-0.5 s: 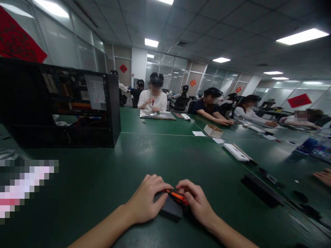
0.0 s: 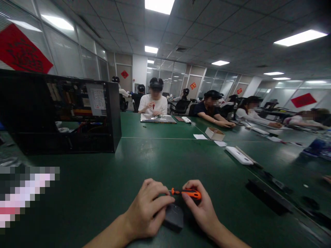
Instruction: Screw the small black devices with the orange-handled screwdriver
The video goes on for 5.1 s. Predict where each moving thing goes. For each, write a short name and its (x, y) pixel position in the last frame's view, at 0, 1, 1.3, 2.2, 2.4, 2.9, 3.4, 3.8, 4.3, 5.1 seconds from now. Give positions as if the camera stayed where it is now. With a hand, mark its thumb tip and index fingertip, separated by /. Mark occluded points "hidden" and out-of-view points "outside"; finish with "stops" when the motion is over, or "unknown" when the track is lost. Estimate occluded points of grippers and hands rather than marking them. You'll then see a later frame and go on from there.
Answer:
orange-handled screwdriver: (185, 194) (197, 183) (195, 185) (197, 182) (192, 179) (190, 178) (193, 178) (192, 176) (195, 197) (182, 192)
small black device with green circuit board: (172, 217) (171, 209) stops
flat black device cover: (173, 214) (170, 206) (170, 206) (172, 206) (172, 207) (171, 206) stops
left hand: (165, 206)/(177, 201) (179, 218)/(177, 202) (180, 218)/(178, 201) (179, 218)/(178, 201) (179, 218)/(177, 200) (179, 218)/(177, 200) (180, 218)/(177, 201) (178, 217)/(178, 201) (176, 218)/(178, 202) (175, 217)/(176, 203)
right hand: (184, 192)/(186, 190) (198, 182)/(201, 162) (197, 181)/(199, 162) (197, 181)/(202, 168) (197, 174)/(194, 164) (199, 172)/(190, 166) (199, 173)/(193, 163) (188, 174)/(194, 154) (199, 199)/(207, 180) (187, 198)/(194, 177)

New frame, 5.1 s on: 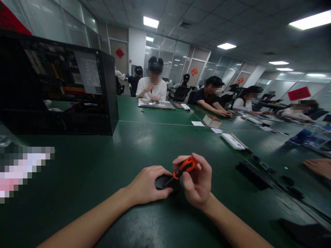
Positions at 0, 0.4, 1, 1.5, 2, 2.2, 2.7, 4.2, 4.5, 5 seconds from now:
orange-handled screwdriver: (182, 169) (180, 174) (179, 172) (181, 166) (195, 154) (193, 151) (184, 155) (180, 154) (180, 155) (174, 159)
small black device with green circuit board: (167, 185) (165, 184) (164, 185) (166, 187) (168, 186) (168, 185) (168, 185) (161, 174) (160, 172) (157, 175)
flat black device cover: (165, 182) (164, 182) (163, 182) (167, 183) (170, 183) (170, 182) (170, 181) (164, 171) (164, 169) (161, 171)
left hand: (171, 192)/(173, 180) (170, 191)/(171, 183) (169, 191)/(171, 184) (169, 191)/(170, 182) (175, 192)/(176, 178) (176, 191)/(175, 178) (176, 191)/(173, 178) (167, 176)/(169, 165) (166, 173)/(168, 164) (164, 177)/(165, 165)
right hand: (185, 174)/(195, 155) (178, 178)/(188, 160) (175, 174)/(183, 157) (177, 171)/(184, 147) (194, 149)/(198, 137) (193, 148)/(194, 137) (181, 150)/(181, 143) (181, 150)/(184, 146) (180, 150)/(185, 147) (172, 155)/(174, 158)

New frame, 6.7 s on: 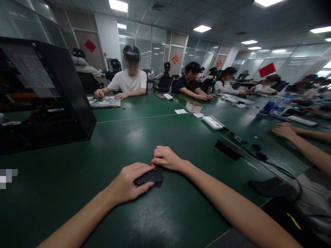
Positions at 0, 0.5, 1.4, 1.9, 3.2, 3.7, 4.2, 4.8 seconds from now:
orange-handled screwdriver: (154, 166) (150, 156) (143, 164) (143, 164) (147, 166) stops
small black device with green circuit board: (149, 180) (144, 177) (142, 186) (205, 131) (206, 135) stops
flat black device cover: (149, 177) (133, 148) (140, 157) (138, 155) (174, 123) (206, 130) (202, 131) (201, 130)
left hand: (150, 183)/(155, 170) (133, 149)/(136, 149) (142, 157)/(144, 154) (143, 156)/(144, 153) (145, 162)/(145, 153) (144, 164)/(148, 162) (145, 165)/(149, 165) (145, 165)/(149, 166)
right hand: (149, 161)/(155, 165) (149, 160)/(153, 156) (147, 194)/(132, 181) (207, 133)/(207, 124) (181, 132)/(175, 128) (210, 133)/(209, 131) stops

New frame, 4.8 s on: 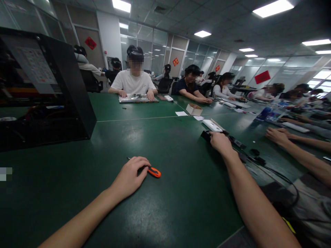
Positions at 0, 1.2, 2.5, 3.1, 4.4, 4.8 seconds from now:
orange-handled screwdriver: (150, 170) (150, 171) (167, 158) (180, 156) (163, 153) (156, 155)
flat black device cover: (208, 134) (219, 138) stops
left hand: (149, 167)/(153, 168) (146, 169)/(152, 169) (157, 180)/(156, 161) (159, 184)/(159, 169) (153, 187)/(154, 173) (153, 185)/(153, 174)
right hand: (211, 137)/(210, 135) (211, 134)/(211, 131) (170, 155)/(166, 153) (181, 157)/(178, 152) (160, 153)/(151, 153) (153, 160)/(145, 160)

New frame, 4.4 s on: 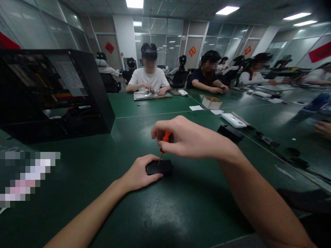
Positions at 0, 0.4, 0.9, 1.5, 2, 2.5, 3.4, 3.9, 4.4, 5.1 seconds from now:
orange-handled screwdriver: (164, 143) (160, 145) (164, 152) (184, 152) (181, 149) (175, 153) (181, 146) (183, 152) (181, 151) (175, 152)
right hand: (164, 144)/(155, 143) (158, 150)/(151, 150) (159, 159)/(159, 159) (187, 151)/(182, 157) (183, 150)/(181, 154) (166, 142)/(174, 149) (178, 137)/(183, 141) (177, 145)/(190, 149) (175, 150)/(182, 147) (171, 146)/(177, 150)

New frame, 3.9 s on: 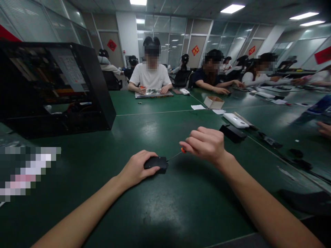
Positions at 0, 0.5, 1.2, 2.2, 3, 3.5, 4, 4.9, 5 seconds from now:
orange-handled screwdriver: (184, 149) (181, 150) (175, 151) (170, 154) (165, 154) (164, 153) (162, 153) stops
flat black device cover: (156, 162) (157, 164) (158, 163) (158, 164) (153, 161) (152, 160) (152, 160) (145, 148) (137, 142)
left hand: (158, 168)/(158, 158) (160, 168)/(159, 160) (160, 169)/(160, 158) (161, 170)/(161, 159) (156, 168)/(155, 157) (156, 167)/(155, 156) (156, 167)/(156, 155) (147, 149)/(147, 146) (136, 139)/(142, 148)
right hand: (178, 143)/(191, 147) (175, 147)/(182, 146) (171, 144)/(177, 149) (167, 151)/(174, 153) (164, 150)/(170, 155) (166, 155)/(164, 154) (166, 157)/(159, 152) stops

